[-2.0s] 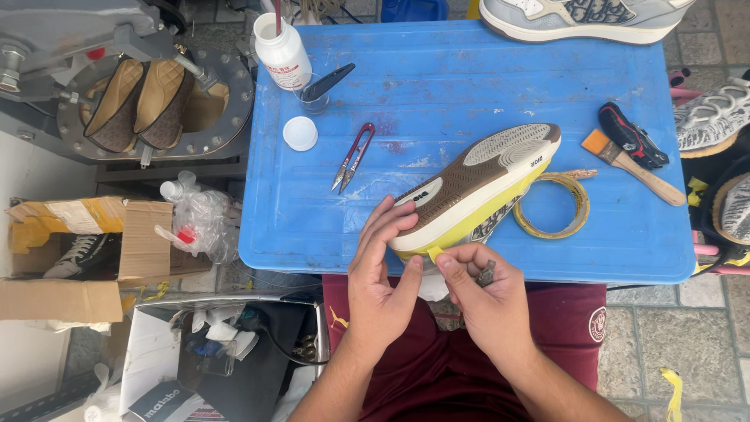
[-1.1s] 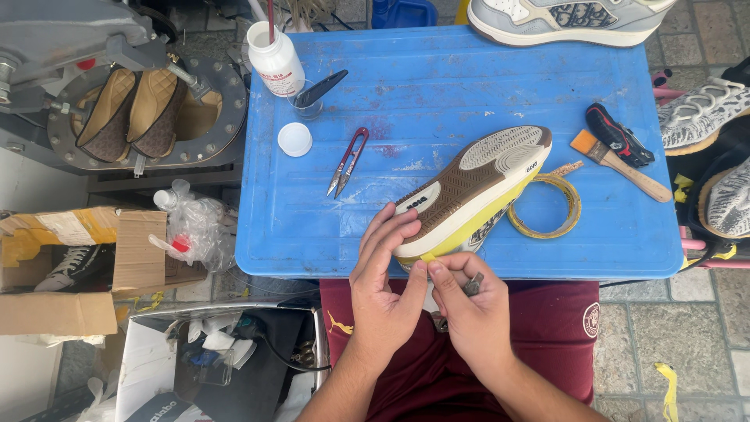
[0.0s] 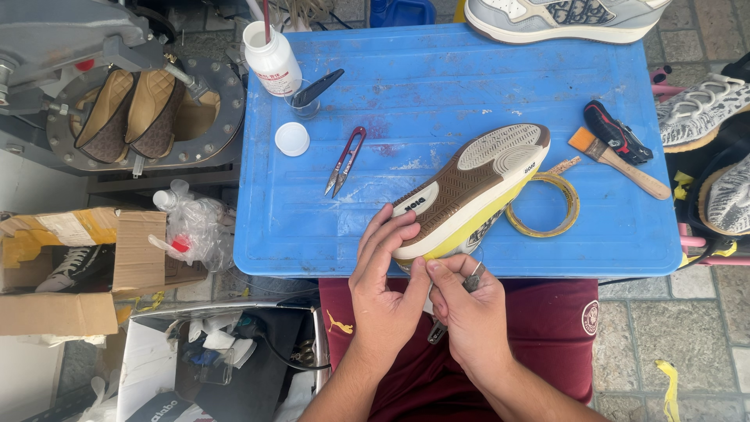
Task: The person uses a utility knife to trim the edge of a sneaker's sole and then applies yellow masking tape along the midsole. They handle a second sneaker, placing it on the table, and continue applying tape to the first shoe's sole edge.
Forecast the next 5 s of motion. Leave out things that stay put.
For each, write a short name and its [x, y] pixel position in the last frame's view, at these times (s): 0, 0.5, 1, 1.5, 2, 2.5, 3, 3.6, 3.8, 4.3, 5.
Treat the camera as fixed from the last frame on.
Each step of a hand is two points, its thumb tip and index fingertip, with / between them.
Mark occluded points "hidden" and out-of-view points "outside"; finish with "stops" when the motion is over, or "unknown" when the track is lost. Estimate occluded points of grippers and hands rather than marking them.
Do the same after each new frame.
dark utility knife: [469, 285] [469, 290] [471, 285] [470, 285] [470, 281] [495, 283] [495, 233] [495, 206] [485, 224] [520, 210] [516, 208]
left hand: [424, 259]/[417, 227] [424, 260]/[417, 227] [426, 260]/[419, 228] [426, 259]/[417, 227] [417, 251]/[409, 222] [409, 244]/[400, 213] [406, 238]/[390, 209] [443, 261]/[392, 200] [457, 258]/[405, 198] [471, 259]/[417, 194] [464, 259]/[418, 194]
right hand: [436, 266]/[430, 272] [438, 268]/[431, 270] [439, 266]/[432, 272] [440, 264]/[432, 271] [438, 259]/[428, 267] [453, 279]/[451, 273] [490, 244]/[494, 221] [488, 217]/[483, 192] [493, 242]/[479, 226] [480, 247]/[460, 225] [473, 242]/[452, 222]

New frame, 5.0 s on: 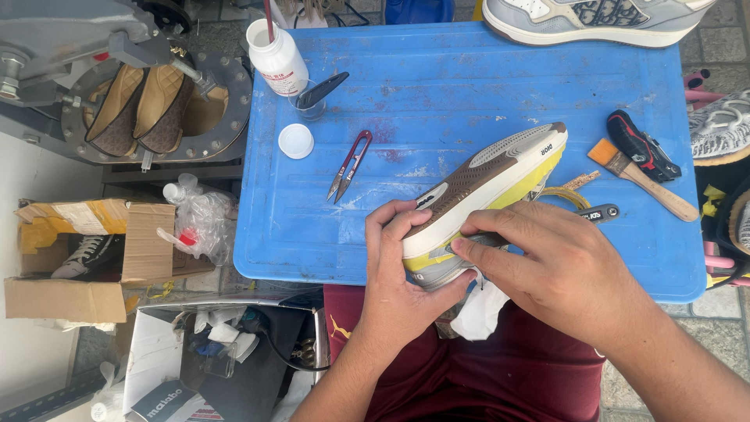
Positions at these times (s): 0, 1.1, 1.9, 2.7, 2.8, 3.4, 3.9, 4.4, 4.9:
dark utility knife: [527, 231] [529, 224] [520, 231] [520, 224] [519, 223] [504, 232] [503, 227] [512, 223] [514, 222]
left hand: [471, 277]/[425, 209] [467, 276]/[422, 208] [466, 279]/[422, 211] [464, 273]/[419, 206] [465, 276]/[422, 207] [433, 261]/[415, 202] stops
right hand: [480, 263]/[458, 242] [484, 255]/[467, 239] [473, 260]/[459, 247] [471, 254]/[457, 239] [470, 254]/[458, 239] [480, 246]/[468, 227] [479, 241]/[470, 221] [467, 253]/[455, 233] [464, 253]/[457, 238]

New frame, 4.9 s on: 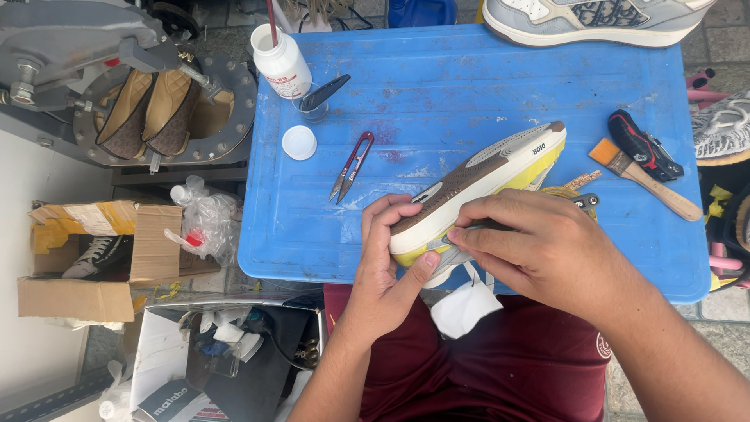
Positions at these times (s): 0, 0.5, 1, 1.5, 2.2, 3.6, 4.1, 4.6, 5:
grey Dior sneaker with yellow-taped sole: [475, 195] [473, 195] [473, 197] [465, 195] [459, 191] [462, 195] [470, 182] stops
dark utility knife: [513, 220] [509, 217] [487, 235] [478, 222] [587, 198] [567, 259] [620, 270] [607, 298] [585, 304]
roll of yellow masking tape: [560, 199] [560, 199] [560, 199] [560, 199] [560, 199] [573, 215] [599, 213] [588, 226] [574, 246]
left hand: [434, 255]/[417, 207] [434, 257]/[418, 207] [428, 254]/[417, 208] [421, 257]/[406, 203] [394, 232]/[393, 195] [412, 228]/[399, 188] [446, 226]/[410, 165] [525, 281]/[525, 246] [552, 314]/[551, 228]
right hand: [464, 252]/[456, 237] [468, 248]/[460, 233] [472, 253]/[468, 228] [452, 241]/[458, 216] [532, 204]/[553, 168] [535, 268]/[544, 247] [576, 270]/[577, 253] [552, 293]/[560, 266] [544, 304]/[534, 280]

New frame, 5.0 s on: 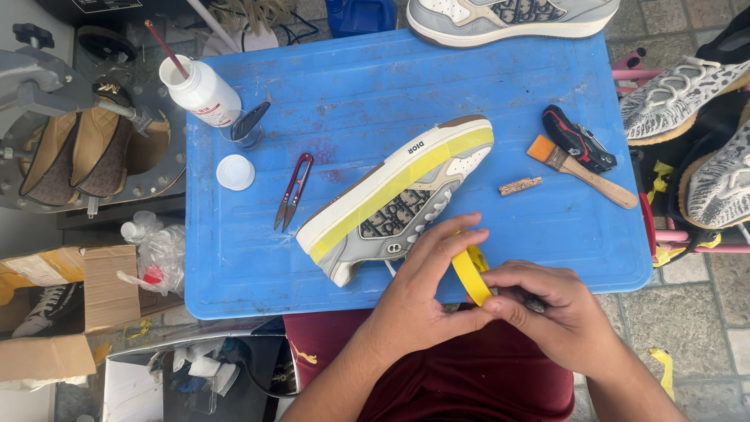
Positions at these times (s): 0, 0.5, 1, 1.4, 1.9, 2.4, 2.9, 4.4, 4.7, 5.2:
dark utility knife: [530, 301] [541, 275] [518, 268] [516, 270] [538, 276] [563, 277] [542, 304] [529, 263] [544, 257] [532, 262]
roll of yellow masking tape: [471, 270] [473, 259] [471, 261] [473, 262] [476, 263] [481, 252] [502, 253] [520, 226] [508, 227] [508, 227]
left hand: [496, 318]/[485, 233] [487, 305]/[479, 232] [482, 299]/[478, 226] [485, 301]/[481, 227] [490, 299]/[486, 229] [499, 296]/[469, 223] [481, 267]/[481, 247] [474, 288]/[469, 281] [464, 290]/[458, 285] [475, 290]/[458, 281]
right hand: [492, 306]/[481, 282] [526, 282]/[525, 272] [505, 284]/[515, 270] [504, 283]/[515, 272] [494, 278]/[525, 275] [501, 314]/[509, 253] [502, 305]/[504, 280] [496, 260]/[512, 250] [499, 274]/[511, 241] [527, 277]/[521, 249]

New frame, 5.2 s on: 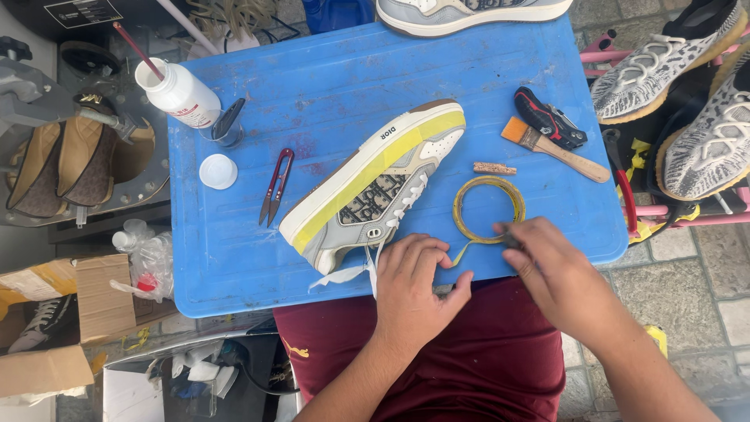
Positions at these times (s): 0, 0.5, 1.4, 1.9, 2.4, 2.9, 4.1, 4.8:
grey Dior sneaker with yellow-taped sole: [373, 185] [373, 185] [373, 185] [373, 185] [373, 185] [394, 193] [403, 199] [406, 196]
dark utility knife: [513, 243] [512, 265] [495, 263] [508, 269] [453, 221] [430, 231] [443, 245] [443, 243]
roll of yellow masking tape: [489, 210] [489, 210] [483, 210] [479, 212] [468, 215] stops
short strip of yellow tape: [461, 253] [465, 256] [467, 263] [463, 272] [322, 234] [382, 234] [395, 241] [397, 242]
left hand: [461, 273]/[444, 266] [461, 271]/[445, 274] [463, 278]/[449, 281] [455, 289]/[438, 288] [312, 230]/[310, 231] [366, 245]/[356, 250] [388, 252]/[371, 254] [392, 251]/[379, 256]
right hand: [509, 257]/[502, 231] [497, 277]/[487, 244] [489, 270]/[494, 261] [499, 276]/[499, 262] [410, 252]/[410, 211] [390, 242]/[388, 226] [413, 238]/[415, 227] [413, 235]/[422, 234]

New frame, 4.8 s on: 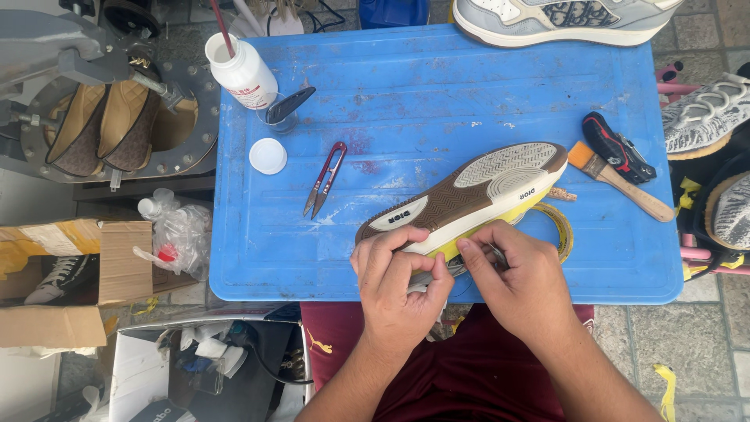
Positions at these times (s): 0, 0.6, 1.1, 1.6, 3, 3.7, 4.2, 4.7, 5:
dark utility knife: [495, 258] [494, 258] [490, 257] [487, 258] [497, 251] [510, 237] [475, 251] [490, 247] [490, 243]
short strip of yellow tape: [446, 251] [447, 250] [447, 249] [446, 248] [435, 251] [441, 233] [438, 241] [431, 239] [430, 238]
left hand: [440, 259]/[428, 264] [439, 259]/[429, 262] [438, 257]/[428, 262] [440, 255]/[428, 265] [423, 257]/[404, 266] [434, 243]/[401, 220] [427, 252]/[402, 211] stops
right hand: [464, 245]/[471, 246] [463, 245]/[470, 247] [462, 244]/[469, 246] [460, 243]/[477, 248] [454, 245]/[484, 257] [469, 231]/[496, 242] [469, 262]/[470, 239] [459, 264]/[458, 249] [456, 263]/[451, 243]

